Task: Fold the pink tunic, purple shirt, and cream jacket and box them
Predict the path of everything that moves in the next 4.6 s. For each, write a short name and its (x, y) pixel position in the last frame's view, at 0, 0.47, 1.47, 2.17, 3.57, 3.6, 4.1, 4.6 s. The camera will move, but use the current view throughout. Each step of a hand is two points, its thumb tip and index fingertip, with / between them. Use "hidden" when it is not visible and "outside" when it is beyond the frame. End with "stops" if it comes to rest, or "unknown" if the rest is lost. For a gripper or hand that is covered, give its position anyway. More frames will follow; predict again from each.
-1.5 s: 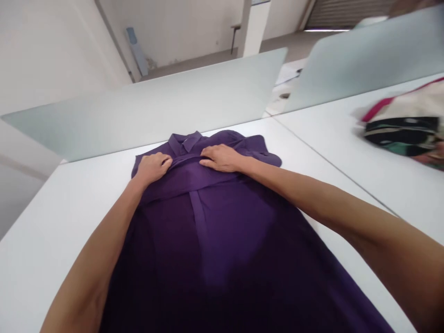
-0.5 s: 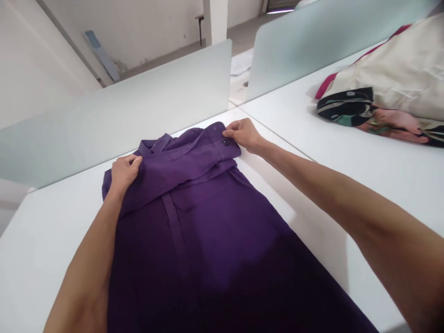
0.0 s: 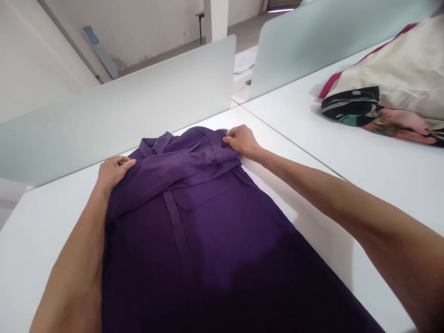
purple shirt: (194, 222) (191, 224) (199, 254) (199, 254) (199, 254) (199, 254) (206, 263) (204, 286)
left hand: (132, 160)/(130, 163) (92, 183)/(94, 194) (117, 228)/(113, 211) (159, 322)/(163, 277) outside outside outside outside
right hand: (224, 138)/(223, 141) (225, 145)/(228, 147) (250, 215)/(237, 199) (270, 233)/(249, 209) (363, 304)/(343, 289) (361, 303)/(339, 288) outside outside

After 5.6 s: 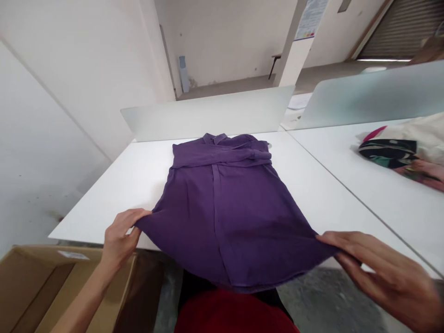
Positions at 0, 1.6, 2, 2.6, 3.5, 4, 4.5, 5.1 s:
purple shirt: (223, 199) (230, 164) (223, 161) (219, 160) (229, 187) stops

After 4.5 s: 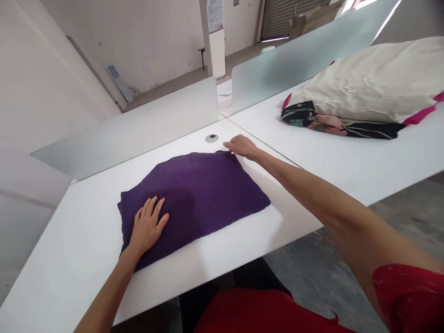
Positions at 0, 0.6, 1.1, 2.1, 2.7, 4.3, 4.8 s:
purple shirt: (192, 201) (193, 200) (198, 201) (195, 199) (193, 204) (145, 226) (154, 229)
left hand: (164, 214)/(163, 199) (162, 214)/(161, 200) (122, 218)/(121, 224) (130, 203)/(134, 197) (161, 173)/(173, 166) unknown
right hand: (224, 146)/(227, 150) (231, 154)/(231, 152) (242, 175)/(245, 175) (243, 168)/(249, 167) (236, 180)/(244, 179) (122, 206)/(126, 199) (129, 196)/(141, 191)

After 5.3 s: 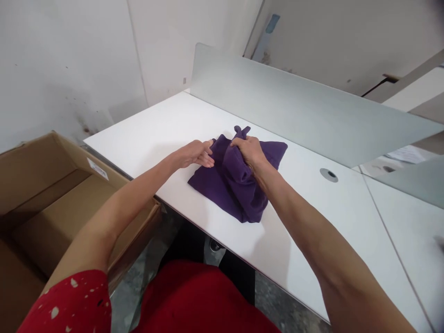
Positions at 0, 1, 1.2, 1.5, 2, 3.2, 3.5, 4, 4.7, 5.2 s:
left hand: (215, 140)/(214, 154) (215, 160)/(211, 158) (207, 164)/(210, 165) (216, 166)/(208, 155) (203, 189)/(200, 184) (196, 177)/(195, 183) (201, 184)/(198, 187) (197, 187)/(194, 189) (196, 187)/(195, 188) (194, 185)/(190, 191)
right hand: (227, 145)/(230, 145) (256, 203)/(248, 198) (252, 209)/(245, 207) (245, 211)/(239, 208) (245, 209)/(238, 207) (244, 208)/(238, 205) (239, 198)/(238, 193) (216, 169)/(209, 167) (215, 176)/(204, 176) (216, 167)/(213, 169)

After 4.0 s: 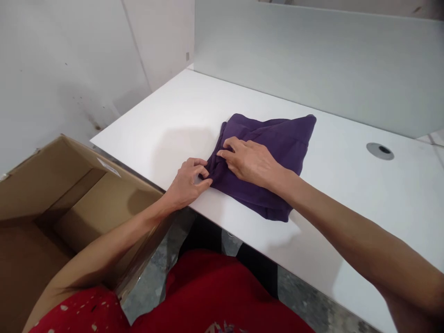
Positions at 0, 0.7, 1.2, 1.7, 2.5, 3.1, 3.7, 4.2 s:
purple shirt: (260, 162) (258, 163) (258, 163) (258, 164) (260, 160) (256, 162) (253, 161) (256, 172)
left hand: (209, 180)/(206, 182) (208, 180)/(207, 182) (206, 178)/(202, 184) (210, 172)/(208, 178) (213, 171)/(205, 177) (213, 165)/(205, 170) (234, 146)/(225, 145) (237, 157)/(236, 154)
right hand: (230, 158)/(222, 156) (230, 165)/(216, 167) (230, 155)/(226, 157) (234, 150)/(229, 151) (234, 154)/(226, 153) (291, 163)/(295, 162) (277, 154)/(288, 159) (281, 165)/(289, 161)

